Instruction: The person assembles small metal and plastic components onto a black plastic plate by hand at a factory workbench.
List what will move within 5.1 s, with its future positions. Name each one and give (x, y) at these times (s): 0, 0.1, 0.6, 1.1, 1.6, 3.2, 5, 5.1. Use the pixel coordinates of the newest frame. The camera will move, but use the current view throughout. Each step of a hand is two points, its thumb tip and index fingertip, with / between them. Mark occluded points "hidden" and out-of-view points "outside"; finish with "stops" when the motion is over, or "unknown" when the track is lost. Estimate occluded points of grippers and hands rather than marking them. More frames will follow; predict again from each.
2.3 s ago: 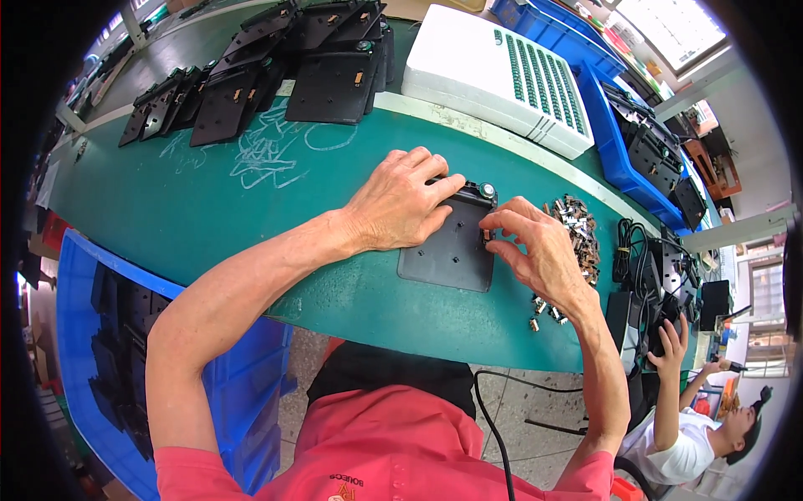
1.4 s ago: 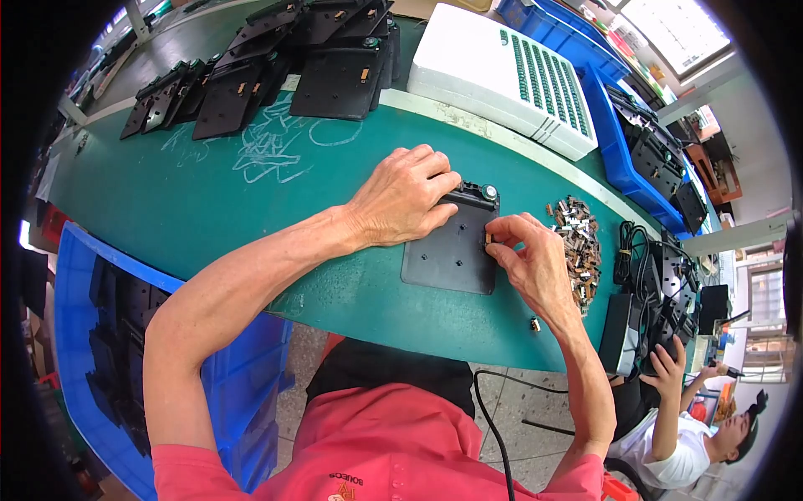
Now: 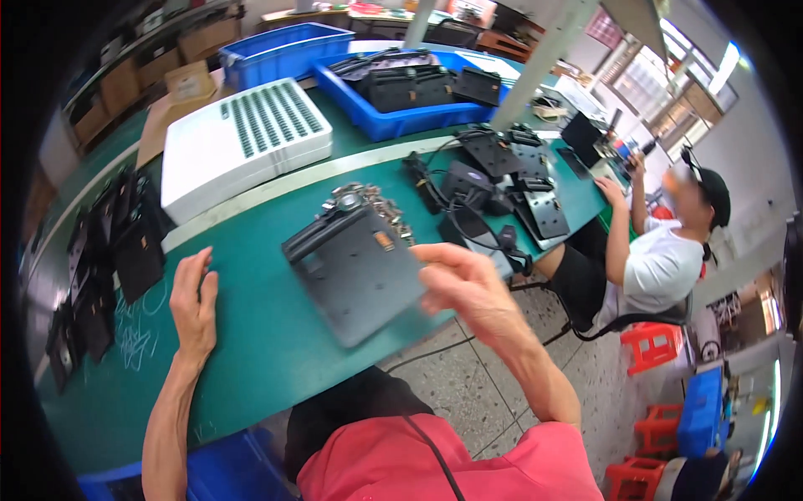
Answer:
black plastic plate: (358, 273) (429, 252) (562, 201) (542, 187) (545, 191) hidden (489, 155) (489, 155)
black plastic plate: hidden hidden hidden hidden hidden hidden (78, 389) (167, 307)
small metal and brown slide switch: (383, 240) (463, 221) (577, 199) (559, 189) (560, 191) hidden hidden hidden
left hand: (212, 274)/(208, 252) (212, 273)/(210, 253) (209, 275)/(209, 258) (211, 276)/(210, 262) (219, 279)/(219, 267) unknown
right hand: (421, 273)/(409, 256) (501, 256)/(488, 240) (586, 222)/(581, 216) (566, 209)/(563, 207) (566, 211)/(567, 209) (249, 312)/(246, 309) (232, 303)/(226, 292) (240, 254)/(236, 252)

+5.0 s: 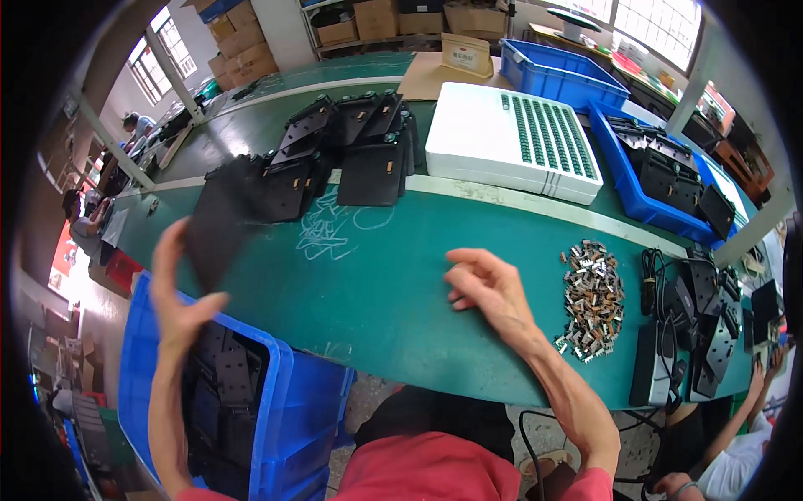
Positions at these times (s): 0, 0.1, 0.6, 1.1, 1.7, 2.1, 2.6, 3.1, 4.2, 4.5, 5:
black plastic plate: (221, 230) (389, 237) (456, 260) (448, 228) (462, 272) (467, 274) stops
left hand: (203, 307)/(170, 241) (348, 298)/(346, 205) (414, 310)/(427, 231) (389, 239)/(446, 261) (426, 300)/(422, 319) (424, 312)/(414, 300) (451, 319)/(469, 288) (456, 335)/(472, 300) (458, 335)/(474, 301) (457, 337)/(474, 302) (455, 324)/(474, 290)
right hand: (451, 274)/(444, 260) (488, 241)/(473, 234) (496, 243)/(493, 233) (510, 227)/(496, 224) (501, 259)/(504, 244) (505, 259)/(509, 246) (506, 199)/(512, 189) (512, 105)/(506, 102) (508, 108)/(507, 104) (510, 101)/(513, 97) (502, 111)/(503, 112)

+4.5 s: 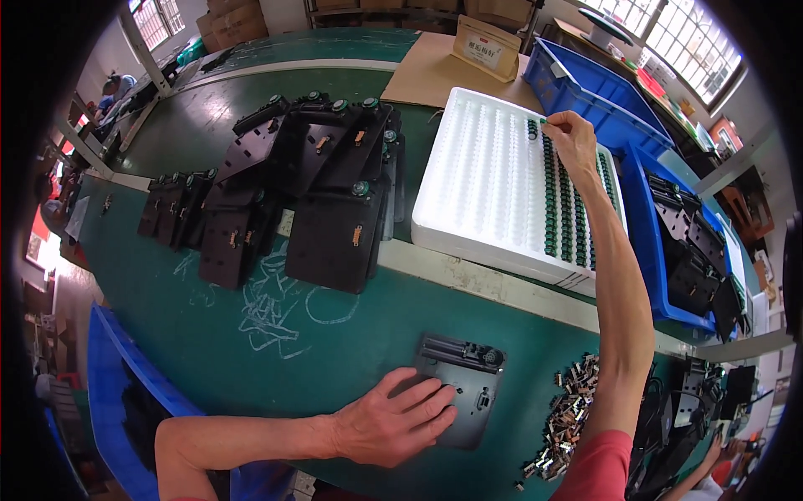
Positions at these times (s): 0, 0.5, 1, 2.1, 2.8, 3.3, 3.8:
small round green bubble level: (543, 124) (539, 171) (493, 338) (513, 343) (496, 333) stops
left hand: (427, 441)/(451, 416) (427, 427)/(454, 404) (430, 414)/(453, 396) stops
right hand: (543, 127)/(548, 122) (545, 172)/(545, 168) (502, 335)/(500, 326) (502, 354)/(514, 334) (494, 339)/(507, 330) (512, 329)/(514, 319) (514, 335)/(506, 325)

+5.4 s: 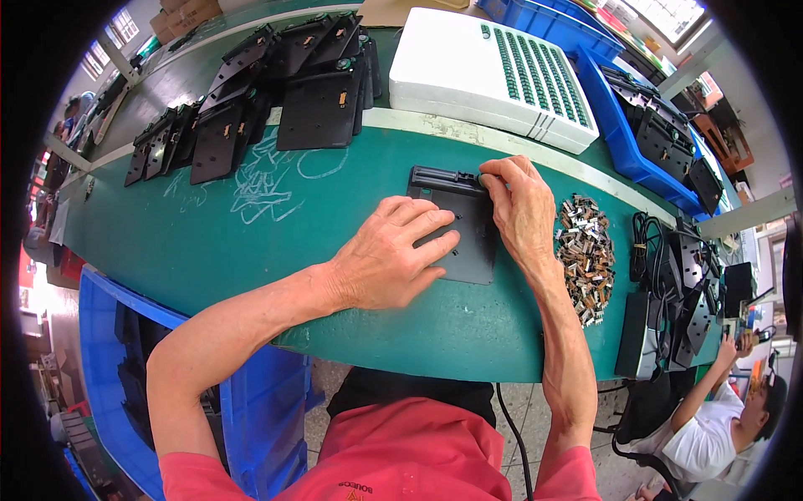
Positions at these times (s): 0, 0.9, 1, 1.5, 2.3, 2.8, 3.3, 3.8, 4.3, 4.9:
right hand: (489, 178)/(487, 175) (487, 187)/(492, 176) (487, 187)/(493, 176) (486, 187)/(495, 176) (489, 181)/(492, 176) (484, 186)/(490, 173) (487, 186)/(492, 175) (510, 181)/(508, 170) (499, 187)/(499, 180) (495, 188)/(495, 184)

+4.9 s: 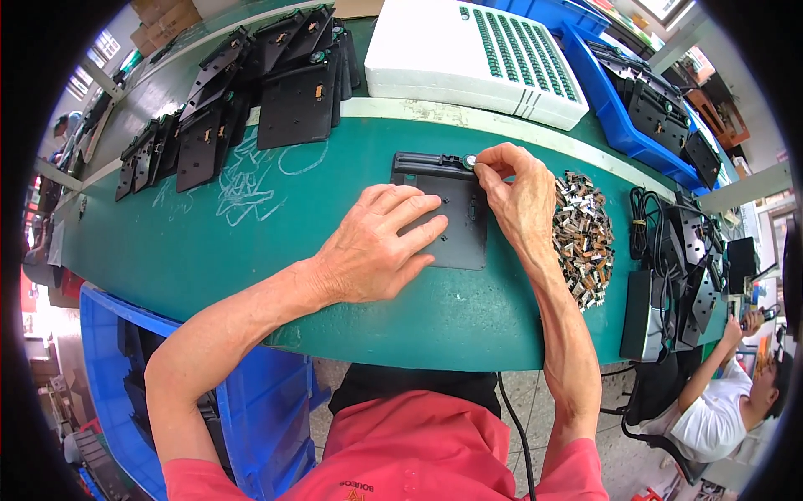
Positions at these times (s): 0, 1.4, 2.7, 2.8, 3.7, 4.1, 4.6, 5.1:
small metal and brown slide switch: hidden (548, 192) (485, 225) (483, 225) (473, 214) (469, 214) (471, 214) (475, 227)
right hand: (483, 170)/(483, 166) (546, 195)/(548, 186) (486, 234)/(480, 209) (486, 233)/(480, 209) (480, 223)/(478, 202) (479, 224)/(476, 204) (481, 223)/(482, 203) (496, 236)/(499, 212)

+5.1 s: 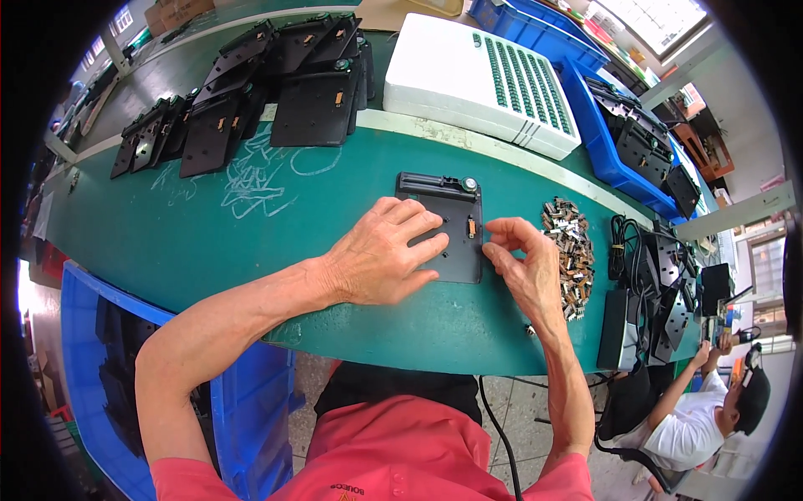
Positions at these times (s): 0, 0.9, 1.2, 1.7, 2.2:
left hand: (424, 278)/(443, 242) (425, 265)/(427, 242) (413, 219)/(422, 188) (410, 205)/(408, 181) (406, 191)/(404, 175)
right hand: (488, 251)/(491, 230) (481, 262)/(477, 252) (492, 275)/(489, 266) (486, 284)/(482, 273) (489, 278)/(485, 264)

